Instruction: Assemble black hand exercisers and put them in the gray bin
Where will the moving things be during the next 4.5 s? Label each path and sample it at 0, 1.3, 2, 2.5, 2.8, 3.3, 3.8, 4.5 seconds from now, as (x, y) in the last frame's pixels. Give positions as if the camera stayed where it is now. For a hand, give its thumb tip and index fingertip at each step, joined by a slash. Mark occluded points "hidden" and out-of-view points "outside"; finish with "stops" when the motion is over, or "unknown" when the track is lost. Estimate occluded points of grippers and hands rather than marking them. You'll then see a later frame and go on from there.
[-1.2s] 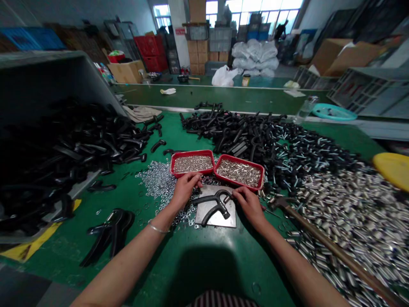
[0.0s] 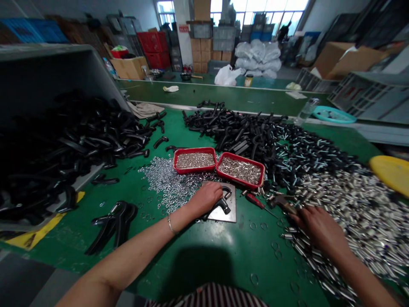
black hand exerciser: (223, 200) (219, 200) (221, 201) (212, 204) (214, 204) (211, 204) stops
wooden-handled claw hammer: (316, 232) (278, 222) (264, 230) (280, 244) stops
red-handled screwdriver: (257, 202) (257, 202) (257, 202) (257, 202) (251, 195) (205, 175) (199, 176) (207, 180)
left hand: (224, 195)/(220, 197) (217, 206)/(216, 180) (219, 205)/(219, 182) (209, 201)/(210, 190) (214, 202)/(215, 191) (210, 204)/(209, 193) stops
right hand: (293, 217)/(302, 222) (264, 217)/(264, 214) (247, 220)/(248, 220) (256, 205)/(257, 204) (259, 199)/(262, 198) (222, 182)/(224, 180) (220, 184)/(222, 182) (223, 184)/(228, 183)

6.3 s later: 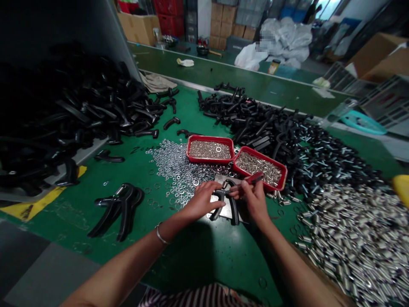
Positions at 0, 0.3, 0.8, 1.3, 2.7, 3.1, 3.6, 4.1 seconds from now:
red-handled screwdriver: (248, 181) (250, 183) (241, 183) (274, 211) stops
left hand: (224, 203)/(224, 188) (225, 204)/(225, 188) (226, 203)/(226, 188) (199, 146)/(199, 147) (228, 194)/(227, 194) (220, 177)/(225, 176) (213, 154)/(216, 155) (213, 154)/(216, 154)
right hand: (246, 179)/(248, 179) (244, 183)/(247, 182) (237, 185)/(238, 180) (254, 177)/(252, 176) (238, 193)/(236, 196) (235, 195)/(231, 195) (241, 207)/(229, 194) (240, 207)/(226, 196)

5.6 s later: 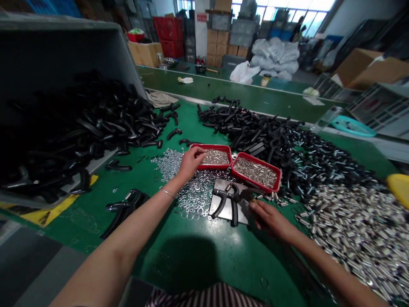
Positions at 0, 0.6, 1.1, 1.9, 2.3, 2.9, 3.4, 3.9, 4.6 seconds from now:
black hand exerciser: (228, 202) (229, 202) (230, 202) (229, 201) (231, 202) (232, 203) (228, 204) (109, 212) (113, 208)
wooden-handled claw hammer: (276, 234) (273, 223) (270, 218) (271, 226) (274, 218) (273, 198) (262, 213) (258, 254) (236, 236)
left hand: (206, 154)/(207, 154) (226, 182)/(228, 182) (230, 181)/(233, 183) (234, 182)/(235, 183) (236, 187)/(236, 185) (230, 201)/(232, 198) (222, 206)/(217, 204) (111, 214)/(105, 213) (172, 201)/(176, 200)
right hand: (249, 203)/(252, 213) (262, 206)/(254, 204) (262, 201)/(252, 199) (264, 205)/(257, 203) (268, 202)/(261, 193) (259, 192)/(251, 177) (254, 209)/(247, 194) (253, 260)/(245, 246) (285, 212)/(279, 207)

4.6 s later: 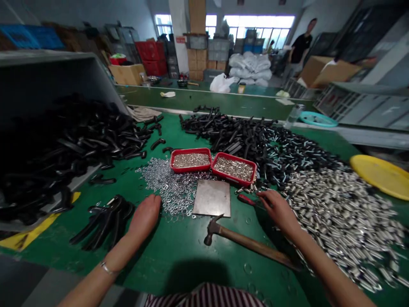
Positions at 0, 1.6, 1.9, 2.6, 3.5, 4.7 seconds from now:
black plastic exerciser handle: hidden hidden hidden (127, 148) (134, 144) (215, 192)
left hand: (155, 206)/(160, 204) (223, 189)/(223, 188) unknown
right hand: (258, 199)/(254, 197) (228, 190)/(226, 188) (234, 187)/(229, 186) (225, 188)/(221, 188) (222, 194)/(222, 187) (225, 190)/(225, 188)

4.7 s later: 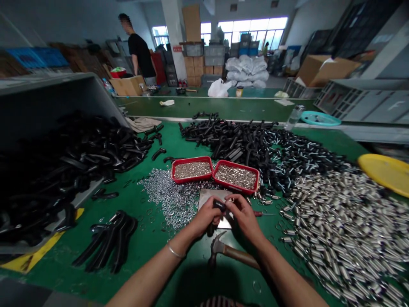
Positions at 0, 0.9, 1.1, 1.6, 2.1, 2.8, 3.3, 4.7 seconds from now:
metal coil spring: (228, 203) (211, 185) (212, 189) (213, 191) (211, 188) (211, 184) (206, 183) (206, 190)
black plastic exerciser handle: (217, 210) (215, 202) (215, 204) (217, 210) (216, 210) (218, 206) (207, 206) (208, 205)
left hand: (225, 215)/(223, 204) (218, 188)/(220, 191) (218, 191)/(220, 191) (219, 194)/(220, 196) (218, 191)/(219, 193) (218, 185)/(217, 188) (215, 184)/(215, 188) (213, 193)/(213, 194)
right hand: (228, 203)/(227, 200) (242, 208)/(241, 207) (225, 197)/(222, 197) (221, 209)/(221, 204) (226, 207)/(221, 195) (248, 193)/(248, 188) (223, 200)/(220, 194) (215, 204)/(220, 206)

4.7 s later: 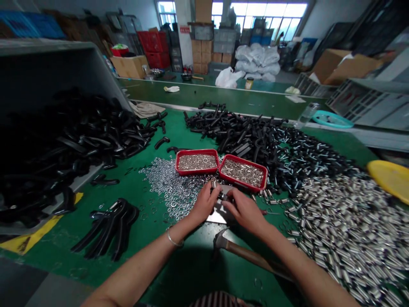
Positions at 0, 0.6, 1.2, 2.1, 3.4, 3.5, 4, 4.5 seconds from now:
wooden-handled claw hammer: (251, 257) (251, 257) (251, 257) (278, 254) (257, 218) (246, 220) (217, 231) (217, 231)
metal coil spring: (213, 184) (215, 188) (221, 191) (230, 194) (224, 198) (230, 191) (248, 206) hidden
black plastic exerciser handle: (217, 201) (223, 202) (226, 205) (217, 203) (217, 202) (223, 203) (235, 213) hidden
left hand: (221, 189)/(221, 190) (222, 191)/(223, 192) (233, 192)/(227, 190) (227, 177)/(228, 178) (227, 208)/(218, 187) (231, 212)/(219, 189) (190, 157)/(193, 153) (170, 142)/(173, 142)
right hand: (223, 200)/(227, 203) (226, 204)/(226, 204) (241, 227)/(237, 228) (275, 260)/(272, 253) (246, 206)/(243, 197) (242, 206)/(238, 200) (242, 213)/(239, 207) unknown

